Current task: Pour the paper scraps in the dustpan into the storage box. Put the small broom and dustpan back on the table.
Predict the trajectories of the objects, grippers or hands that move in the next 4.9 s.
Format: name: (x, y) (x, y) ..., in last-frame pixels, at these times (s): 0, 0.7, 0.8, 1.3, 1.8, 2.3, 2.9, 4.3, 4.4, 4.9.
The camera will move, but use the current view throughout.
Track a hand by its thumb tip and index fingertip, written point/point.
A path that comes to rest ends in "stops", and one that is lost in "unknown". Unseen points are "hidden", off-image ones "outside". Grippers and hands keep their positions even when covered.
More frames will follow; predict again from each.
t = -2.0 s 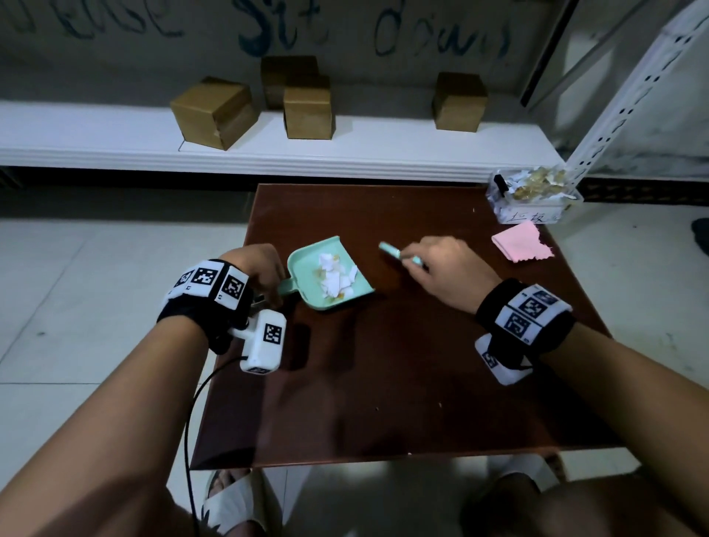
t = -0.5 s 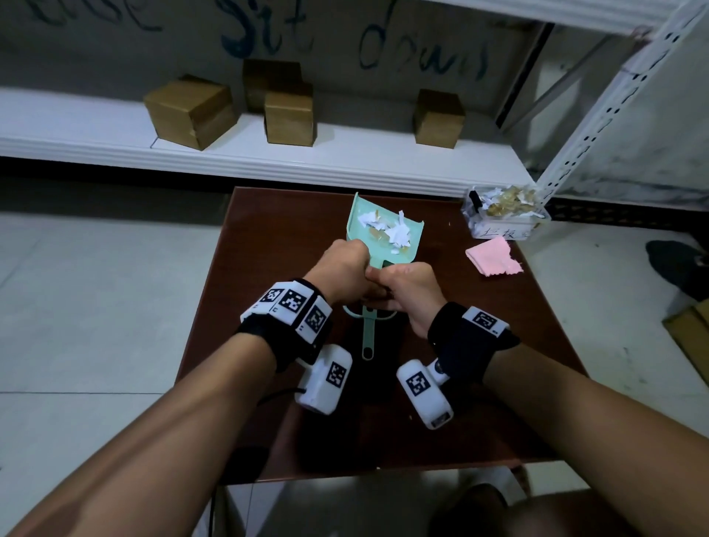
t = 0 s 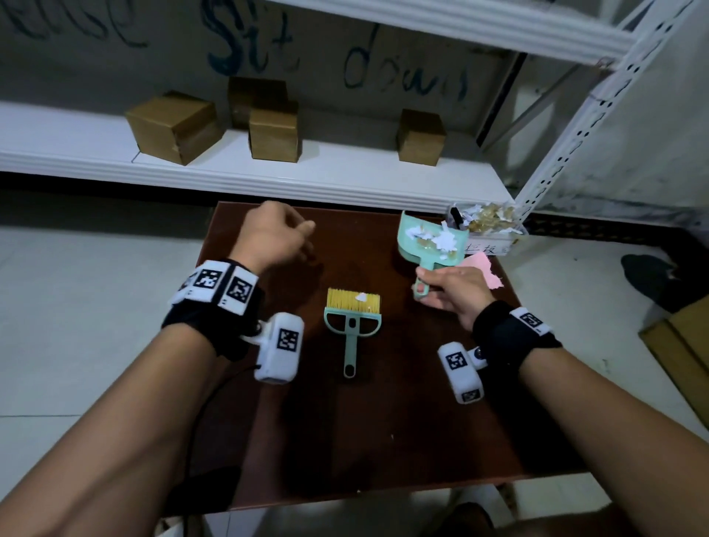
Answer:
mint green dustpan: (431, 244) (505, 218) (498, 222) (492, 220) (501, 210) (503, 213) (483, 193) (328, 248) (325, 250) (300, 300)
small green broom with yellow bristles: (352, 321) (352, 321) (352, 321) (352, 321) (352, 321) (352, 321) (352, 321) (352, 321) (352, 321) (368, 315)
pile of paper scraps: (433, 239) (505, 213) (496, 215) (485, 210) hidden hidden hidden hidden hidden hidden
left hand: (312, 223)/(308, 231) (300, 208)/(292, 207) (299, 204)/(292, 204) (312, 206)/(303, 205) (322, 220)/(312, 214) (320, 220)/(310, 220) (326, 221)/(323, 231) (323, 282)/(297, 281) (320, 286)/(296, 281) (263, 324)/(258, 299)
right hand: (417, 271)/(421, 278) (510, 234)/(510, 236) (509, 231)/(509, 233) (526, 212)/(525, 214) (537, 201)/(532, 208) (521, 209)/(529, 216) (481, 232)/(481, 230) (322, 319)/(316, 298) (331, 318)/(320, 306) (371, 362)/(354, 358)

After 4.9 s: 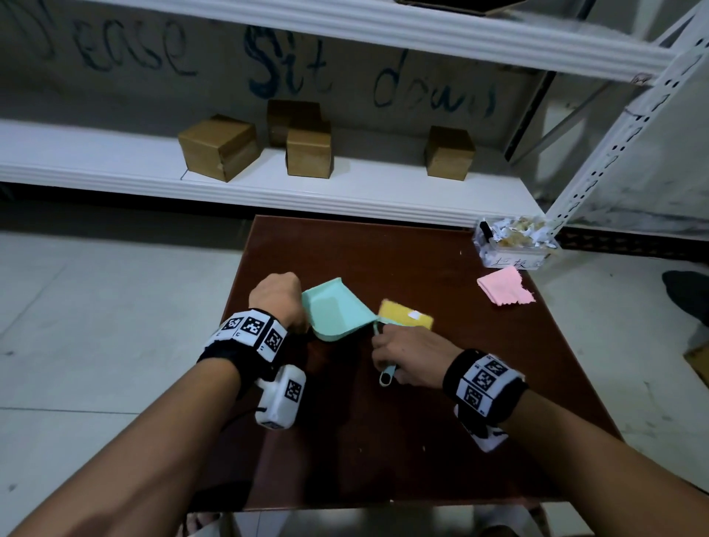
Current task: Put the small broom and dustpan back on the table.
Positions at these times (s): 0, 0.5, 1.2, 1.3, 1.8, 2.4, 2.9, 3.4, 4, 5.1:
mint green dustpan: (335, 310) (347, 322) (371, 331) (370, 330) (374, 329) (381, 332) (378, 314) (371, 303) (357, 300) (305, 238)
small green broom with yellow bristles: (400, 327) (402, 314) (375, 309) (384, 298) (399, 307) (389, 309) (366, 321) (358, 318) (352, 295) (303, 233)
left hand: (299, 332)/(295, 308) (300, 345)/(310, 326) (302, 350)/(322, 334) (300, 348)/(321, 334) (298, 349)/(321, 337) (324, 349)/(328, 336) (317, 359)/(326, 333) (325, 332)/(320, 328) (306, 253)/(294, 253) (197, 170)/(196, 166)
right hand: (402, 373)/(386, 368) (400, 349)/(387, 345) (380, 285)/(381, 271) (394, 273)/(399, 257) (412, 276)/(420, 262) (388, 285)/(382, 279) (341, 328)/(332, 327) (357, 332)/(338, 324) (368, 329)/(353, 320) (320, 260)/(308, 252)

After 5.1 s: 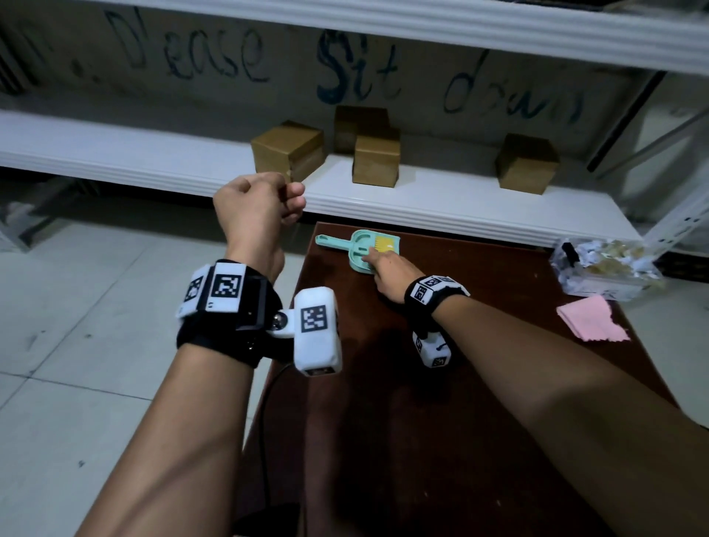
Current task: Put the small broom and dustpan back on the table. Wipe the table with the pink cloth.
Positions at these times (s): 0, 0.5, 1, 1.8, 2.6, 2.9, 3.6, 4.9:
pink cloth: (592, 319) (583, 310) (489, 290) (458, 249) (528, 278) (446, 280) (588, 325) (483, 301)
left hand: (279, 180)/(278, 176) (321, 195)/(321, 191) (334, 199)/(337, 196) (333, 203)/(332, 198) (342, 203)/(343, 202) (335, 202)/(335, 200) (359, 219)/(362, 220) (375, 212)/(379, 212)
right hand: (382, 273)/(370, 264) (584, 325)/(590, 328) (487, 309)/(501, 300) (450, 252)/(446, 233) (516, 299)/(526, 265) (444, 314)/(435, 268) (582, 342)/(578, 303) (499, 329)/(480, 285)

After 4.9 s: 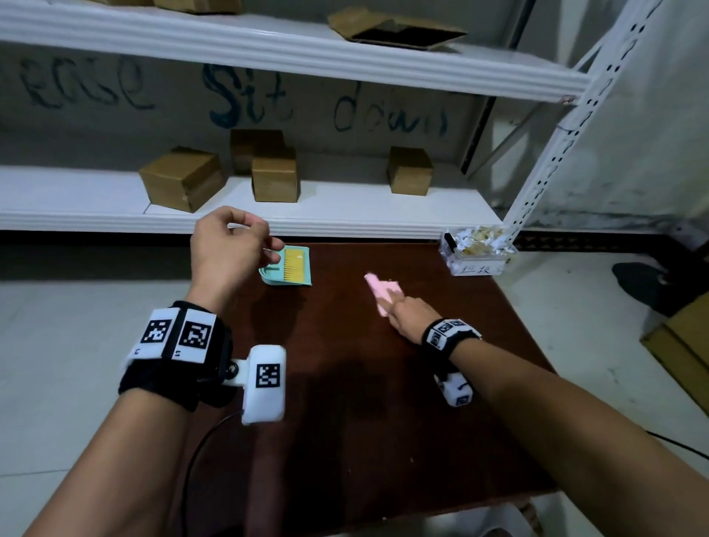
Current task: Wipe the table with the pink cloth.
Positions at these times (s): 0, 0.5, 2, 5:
pink cloth: (383, 292) (533, 311) (242, 327) (277, 367)
left hand: (260, 225)/(262, 225) (264, 223)/(267, 226) (188, 217)/(191, 214) (223, 212)/(226, 211)
right hand: (401, 315)/(381, 278) (525, 321)/(530, 322) (272, 358)/(251, 339) (300, 385)/(268, 373)

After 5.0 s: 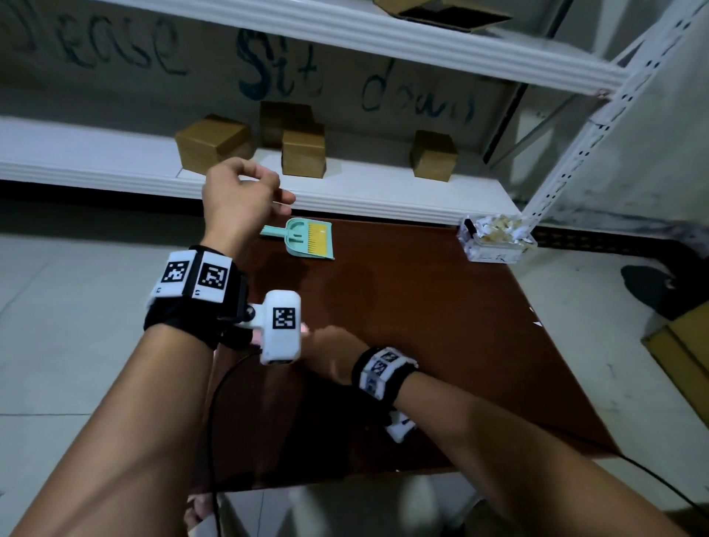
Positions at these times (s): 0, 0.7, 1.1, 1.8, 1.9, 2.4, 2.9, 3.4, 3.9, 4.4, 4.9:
pink cloth: (304, 330) (461, 316) (529, 310) (549, 317) (552, 317) (540, 308) (545, 223) (522, 211) (597, 258) (551, 274) (526, 269)
left hand: (271, 176)/(274, 176) (355, 194)/(358, 193) (345, 194)/(348, 192) (331, 190)/(332, 189) (330, 190)/(332, 189) (330, 189)/(331, 190) (322, 187)/(323, 188) (321, 188)/(323, 188) (334, 190)/(337, 190) (322, 194)/(322, 197) (332, 193)/(335, 195)
right hand: (324, 347)/(295, 334) (570, 329)/(569, 325) (528, 322)/(527, 303) (543, 329)/(553, 329) (546, 332)/(556, 332) (535, 308)/(550, 329) (545, 222)/(550, 245) (529, 217)/(534, 224) (581, 263)/(606, 266) (545, 288)/(550, 288) (504, 288)/(535, 291)

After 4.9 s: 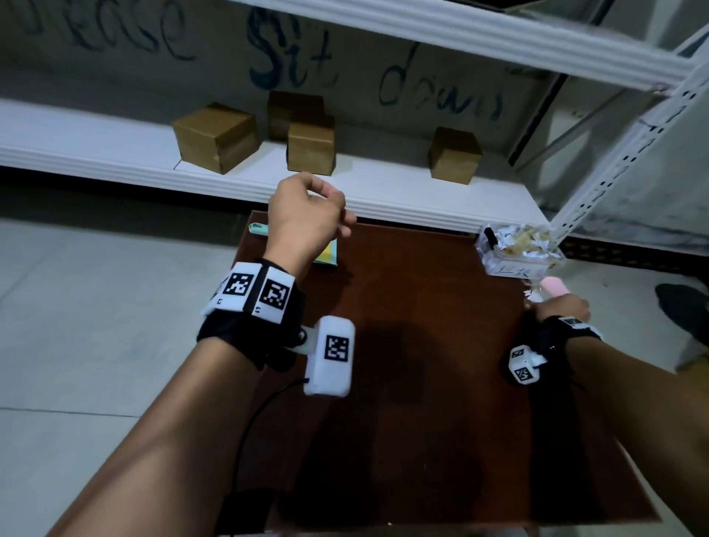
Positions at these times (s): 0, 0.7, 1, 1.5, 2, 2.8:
pink cloth: (553, 288) (562, 278) (599, 224) (589, 211) (525, 320) hidden
small crumpled paper scrap: (533, 293) (543, 286) (569, 236) hidden hidden hidden
left hand: (332, 196)/(335, 198) (345, 191)/(348, 194) (339, 193)/(340, 196) (346, 188)/(348, 191) (323, 183)/(326, 186) (217, 170)/(221, 171)
right hand: (526, 307)/(561, 313) (551, 297)/(557, 305) (574, 245)/(578, 249) (582, 233)/(582, 229) (534, 341)/(530, 324) unknown

